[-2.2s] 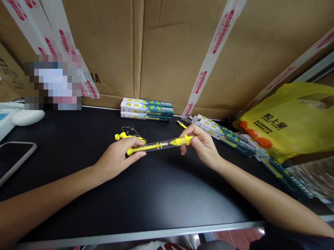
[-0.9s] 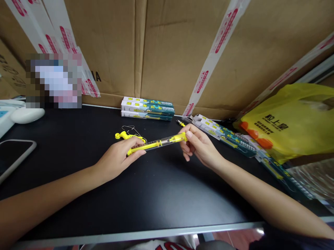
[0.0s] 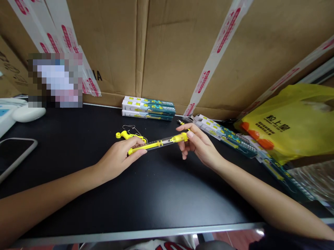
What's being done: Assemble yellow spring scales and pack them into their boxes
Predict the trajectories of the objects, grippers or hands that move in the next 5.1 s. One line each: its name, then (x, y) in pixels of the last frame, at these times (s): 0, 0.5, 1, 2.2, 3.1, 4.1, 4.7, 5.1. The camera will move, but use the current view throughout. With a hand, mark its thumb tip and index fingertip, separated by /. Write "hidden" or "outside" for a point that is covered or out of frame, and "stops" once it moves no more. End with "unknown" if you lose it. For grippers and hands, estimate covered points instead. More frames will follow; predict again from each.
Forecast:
yellow spring scale with clear tube: (159, 144) (164, 141) (166, 142) (175, 138) (116, 127) (124, 159) (121, 166) (119, 164)
left hand: (145, 150)/(144, 149) (147, 152)/(148, 144) (147, 155)/(150, 146) (149, 166)/(157, 151) (124, 117)/(124, 118) (141, 139)/(138, 141) (144, 142)/(139, 148) (141, 140)/(135, 148)
right hand: (186, 132)/(180, 132) (183, 135)/(181, 130) (181, 143)/(180, 133) (187, 129)/(181, 125) (144, 134)/(139, 130) (146, 137)/(146, 137) (145, 144)/(145, 147) (142, 142)/(144, 139)

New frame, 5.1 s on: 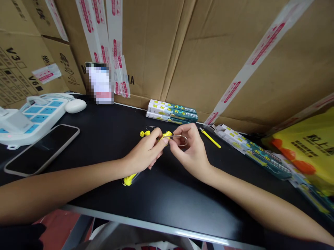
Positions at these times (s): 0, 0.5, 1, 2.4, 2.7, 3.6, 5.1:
yellow spring scale with clear tube: (147, 158) (147, 166) (148, 164) (147, 159) (151, 157) (160, 151) (201, 132)
metal wire loop handle: (180, 140) (176, 131) (178, 132) (178, 132) (177, 129) hidden hidden
left hand: (170, 139)/(162, 146) (166, 135)/(163, 146) (167, 138)/(161, 153) (168, 135)/(154, 154) (171, 135)/(160, 154) (174, 140)/(165, 131) (177, 188)/(169, 188)
right hand: (169, 141)/(173, 138) (168, 139)/(174, 145) (170, 141)/(177, 146) (173, 136)/(178, 142) (174, 136)/(177, 142) (173, 137)/(169, 135) (216, 98)/(205, 105)

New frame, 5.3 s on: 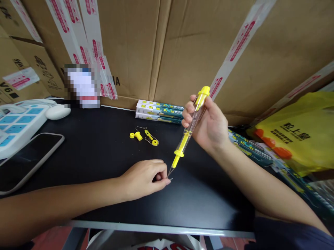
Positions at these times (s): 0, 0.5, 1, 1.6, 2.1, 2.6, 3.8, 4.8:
yellow spring scale with clear tube: (192, 123) (182, 138) (184, 134) (187, 130) (187, 130) (194, 121) (156, 152) hidden
metal wire loop handle: hidden hidden hidden (194, 127) (195, 124) (205, 116) (154, 157) hidden
long white and teal scale box: (242, 144) (242, 144) (242, 144) (242, 144) (242, 144) (242, 144) (242, 144) (249, 134)
left hand: (168, 181)/(161, 183) (174, 176)/(167, 180) (169, 167)/(161, 171) (162, 158)/(155, 160) (169, 163)/(162, 168) (164, 161)/(160, 167) (159, 158)/(155, 138) unknown
right hand: (205, 91)/(194, 99) (193, 111)/(183, 116) (198, 110)/(190, 114) (207, 104)/(199, 113) (205, 101)/(195, 108) (218, 90)/(205, 100) (159, 167)/(160, 132) (227, 129)/(230, 123)

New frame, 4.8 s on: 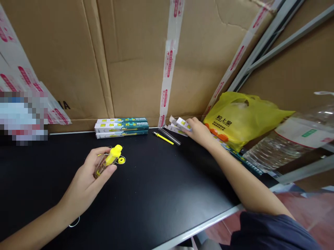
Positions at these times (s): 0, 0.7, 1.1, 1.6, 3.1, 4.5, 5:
yellow spring scale with clear tube: hidden (117, 174) (112, 172) (119, 177) (125, 169) (131, 181) hidden
metal wire loop handle: hidden hidden (107, 171) (117, 182) hidden hidden hidden
long white and teal scale box: (196, 133) (154, 172) (147, 174) (142, 176) (155, 157) (160, 172) (163, 177)
right hand: (183, 131)/(184, 125) (151, 179)/(140, 162) (146, 179)/(133, 159) (128, 192)/(133, 175) (138, 166)/(134, 160) (130, 187)/(128, 181) (128, 190)/(125, 181)

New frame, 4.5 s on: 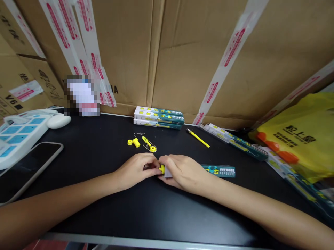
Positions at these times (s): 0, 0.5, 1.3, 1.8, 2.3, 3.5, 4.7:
long white and teal scale box: (199, 171) (201, 177) (187, 154) (186, 160) (186, 162) (185, 161) (186, 158)
left hand: (162, 170)/(156, 173) (161, 172)/(157, 177) (153, 156)/(152, 151) (150, 154)/(152, 159) (151, 155)/(150, 157) (151, 158)/(147, 163) (154, 153)/(150, 152)
right hand: (161, 174)/(160, 168) (158, 176)/(158, 168) (170, 159)/(172, 148) (166, 167)/(166, 156) (167, 166)/(168, 155) (166, 166)/(166, 156) (167, 164)/(171, 153)

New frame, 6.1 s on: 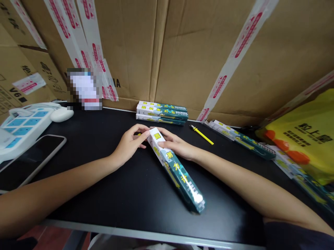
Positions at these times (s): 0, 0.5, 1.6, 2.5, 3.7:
long white and teal scale box: (175, 167) (180, 154) (185, 154) (176, 143) (163, 102)
left hand: (151, 133)/(151, 132) (148, 129)/(145, 131) (152, 137)/(145, 143) (148, 137)/(140, 142) (141, 102)/(139, 95)
right hand: (158, 145)/(151, 129) (163, 142)/(153, 125) (166, 150)/(152, 133) (197, 154)/(198, 146) (190, 108)/(194, 102)

